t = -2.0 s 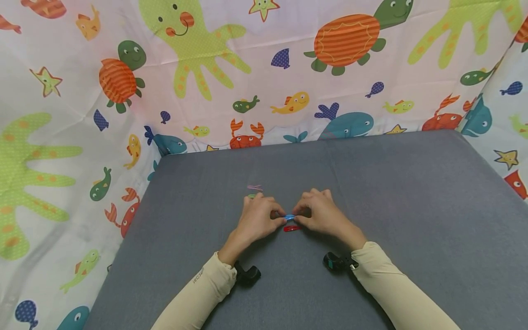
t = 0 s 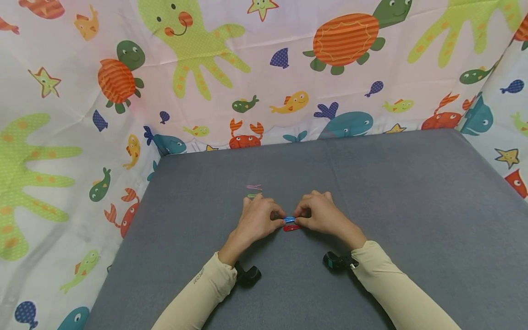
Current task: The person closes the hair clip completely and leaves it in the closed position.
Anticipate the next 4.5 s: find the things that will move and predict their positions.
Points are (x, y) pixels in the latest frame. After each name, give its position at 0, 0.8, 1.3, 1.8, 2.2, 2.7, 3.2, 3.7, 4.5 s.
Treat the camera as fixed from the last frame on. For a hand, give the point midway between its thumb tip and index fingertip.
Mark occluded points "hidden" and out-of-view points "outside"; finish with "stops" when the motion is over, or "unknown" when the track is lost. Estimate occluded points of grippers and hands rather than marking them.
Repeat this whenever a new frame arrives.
left hand: (288, 220) (288, 220) (288, 220) (281, 210) (274, 202) (270, 200) (267, 203) (260, 210) (254, 216)
right hand: (296, 220) (296, 220) (296, 220) (296, 220) (295, 219) (293, 215) (290, 214) (284, 216) (274, 220)

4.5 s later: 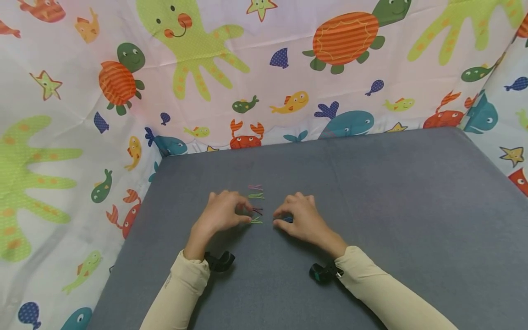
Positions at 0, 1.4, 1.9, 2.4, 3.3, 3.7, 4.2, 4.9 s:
light green snap hair clip: (255, 220) (255, 220) (254, 220) (255, 220) (256, 220) (259, 218) (264, 216) (268, 214)
right hand: (275, 220) (263, 222) (261, 223) (261, 224) (263, 221) (267, 220) (271, 218) (276, 216)

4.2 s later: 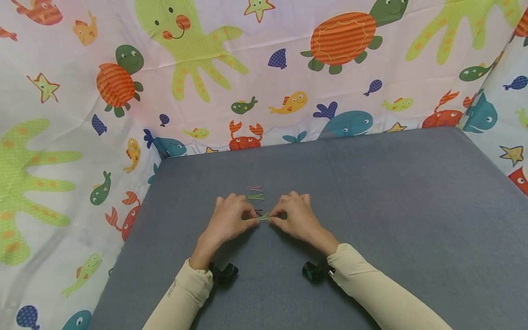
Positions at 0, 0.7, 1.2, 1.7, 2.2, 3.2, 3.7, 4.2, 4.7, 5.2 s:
light green snap hair clip: (263, 217) (267, 215) (272, 213) (277, 210) (280, 204) stops
left hand: (260, 221) (265, 218) (269, 217) (275, 212) (277, 206) (280, 205) stops
right hand: (270, 219) (275, 217) (281, 214) (285, 214) (287, 208) (289, 200) (288, 203) stops

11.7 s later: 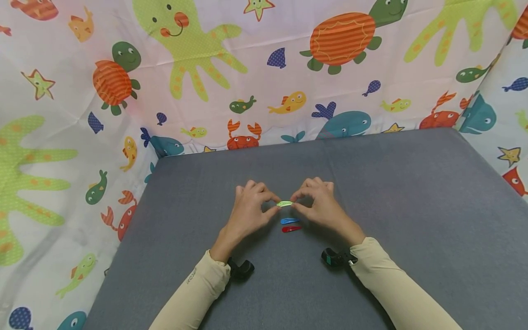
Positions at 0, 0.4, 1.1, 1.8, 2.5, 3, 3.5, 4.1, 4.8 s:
light green snap hair clip: (285, 204) (284, 206) (285, 209) (285, 211) stops

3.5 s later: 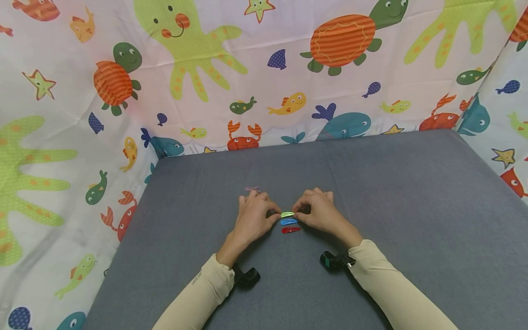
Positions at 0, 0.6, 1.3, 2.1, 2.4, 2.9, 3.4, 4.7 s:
left hand: (283, 214) (283, 214) (283, 214) (277, 207) (273, 203) (266, 198) (261, 195) (249, 205)
right hand: (294, 214) (294, 214) (295, 213) (294, 211) (295, 210) (294, 209) (293, 206) (274, 214)

